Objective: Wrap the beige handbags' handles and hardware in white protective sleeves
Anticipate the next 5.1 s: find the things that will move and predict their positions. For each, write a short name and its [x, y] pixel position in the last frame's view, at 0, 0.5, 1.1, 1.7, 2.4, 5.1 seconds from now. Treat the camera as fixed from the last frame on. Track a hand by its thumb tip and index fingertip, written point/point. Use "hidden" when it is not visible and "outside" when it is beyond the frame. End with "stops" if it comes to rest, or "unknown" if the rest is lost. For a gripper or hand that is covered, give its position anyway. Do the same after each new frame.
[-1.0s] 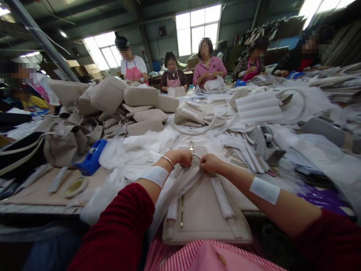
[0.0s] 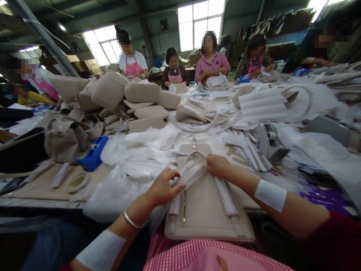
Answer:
left hand: [182, 183]/[180, 178] [180, 178]/[177, 184] stops
right hand: [209, 164]/[207, 165] [193, 163]/[192, 166] [189, 163]/[188, 164] [190, 163]/[187, 160] [188, 164]/[189, 163] [215, 233]/[203, 210]

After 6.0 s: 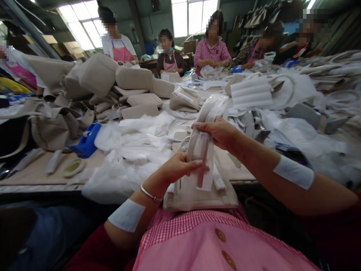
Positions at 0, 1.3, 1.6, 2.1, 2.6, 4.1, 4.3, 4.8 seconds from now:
long translucent white sleeve: [203, 139] [199, 136] [198, 133] [198, 131] [200, 129] [204, 141] [198, 137] [200, 133]
left hand: [204, 162]/[204, 169] [201, 148]/[202, 153] [199, 149]/[201, 158] [198, 144]/[198, 152] [201, 150]/[200, 158] [200, 156]/[193, 163] [197, 151]/[195, 156] [199, 143]/[198, 146]
right hand: [194, 126]/[195, 125] [197, 133]/[212, 146] [200, 126]/[208, 138] [197, 137]/[210, 148] [190, 136]/[192, 136] [204, 109]/[199, 115] [199, 119]/[199, 125] [195, 129]/[199, 136]

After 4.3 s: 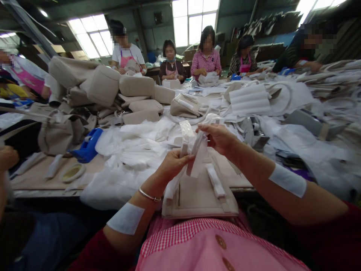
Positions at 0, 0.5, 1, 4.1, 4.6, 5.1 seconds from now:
beige handbag: [200, 193] [200, 193] [199, 192] hidden [229, 83] [229, 83]
long translucent white sleeve: [197, 143] [199, 139] [194, 134] hidden hidden hidden
left hand: [196, 157]/[194, 161] [198, 149]/[197, 152] [189, 138]/[190, 144] [184, 115]/[182, 121] unknown
right hand: [197, 125]/[198, 131] [194, 136]/[198, 142] [192, 156]/[192, 165] unknown

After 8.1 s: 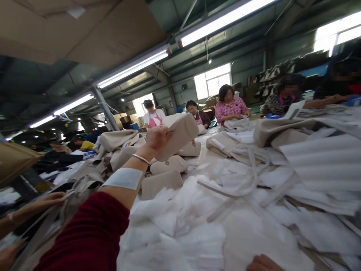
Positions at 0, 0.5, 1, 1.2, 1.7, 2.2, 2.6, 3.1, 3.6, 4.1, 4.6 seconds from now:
beige handbag: [176, 135] [197, 187] outside outside hidden hidden outside hidden hidden hidden hidden
left hand: [173, 133]/[167, 134] [154, 194]/[174, 178] unknown

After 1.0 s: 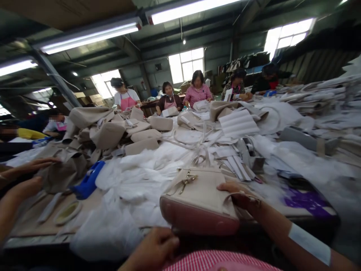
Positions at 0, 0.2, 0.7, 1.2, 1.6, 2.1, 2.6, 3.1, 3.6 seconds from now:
beige handbag: [200, 199] [200, 203] [204, 206] [204, 202] [191, 189] [199, 218] [207, 220] [213, 208] [203, 194]
left hand: [178, 237]/[172, 248] [167, 193]/[167, 192] [172, 216]/[171, 218] [176, 209]/[177, 209] [171, 183]/[173, 191] [180, 198]/[178, 205] [185, 184]/[186, 191] [187, 188]/[188, 195] [179, 187]/[185, 192]
right hand: [232, 195]/[223, 189] [230, 197]/[222, 194] [214, 173]/[219, 179] unknown

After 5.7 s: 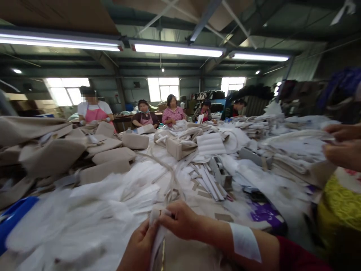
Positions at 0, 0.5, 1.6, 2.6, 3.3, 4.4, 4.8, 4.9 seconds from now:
beige handbag: [192, 254] [186, 265] [192, 241] [191, 246] [195, 249] [190, 219] [184, 219] [184, 221]
small white foam wrap: [156, 226] [159, 223] [167, 224] [166, 225] hidden [161, 226] stops
left hand: [160, 217]/[164, 224] [163, 226]/[164, 237] [170, 224]/[167, 243] [167, 228]/[169, 231] [168, 237]/[171, 217] [161, 229]/[168, 230] [156, 234]/[169, 236] [155, 232]/[169, 238]
right hand: [162, 221]/[171, 223] [160, 225]/[160, 225] [225, 167]/[226, 166] unknown

